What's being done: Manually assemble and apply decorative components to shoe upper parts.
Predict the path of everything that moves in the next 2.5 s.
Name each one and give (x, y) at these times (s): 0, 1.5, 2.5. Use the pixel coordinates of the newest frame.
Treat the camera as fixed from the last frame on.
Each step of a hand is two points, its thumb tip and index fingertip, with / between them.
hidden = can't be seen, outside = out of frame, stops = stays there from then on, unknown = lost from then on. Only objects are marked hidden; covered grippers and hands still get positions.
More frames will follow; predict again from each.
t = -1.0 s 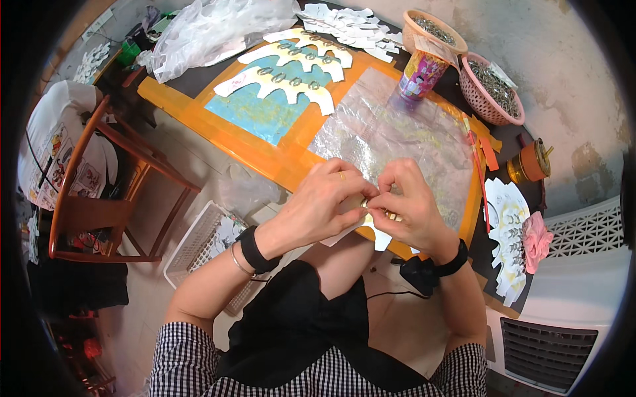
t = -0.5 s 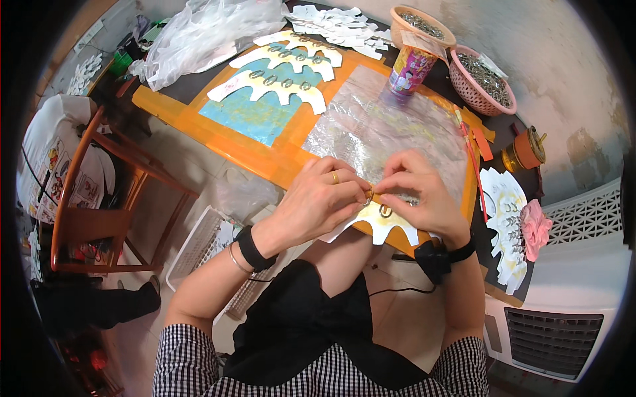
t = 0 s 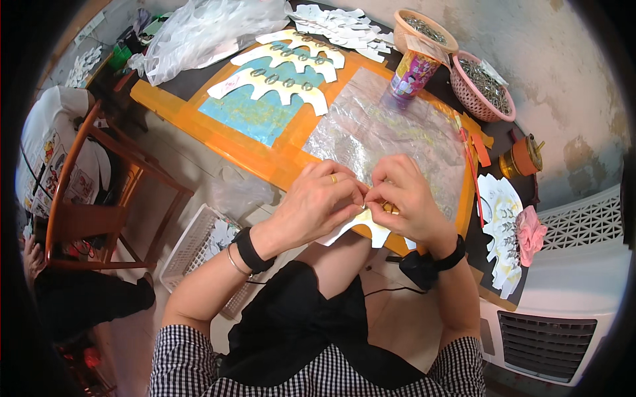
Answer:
right hand: (373, 205)/(374, 199) (378, 216)/(381, 209) (385, 214)/(384, 207)

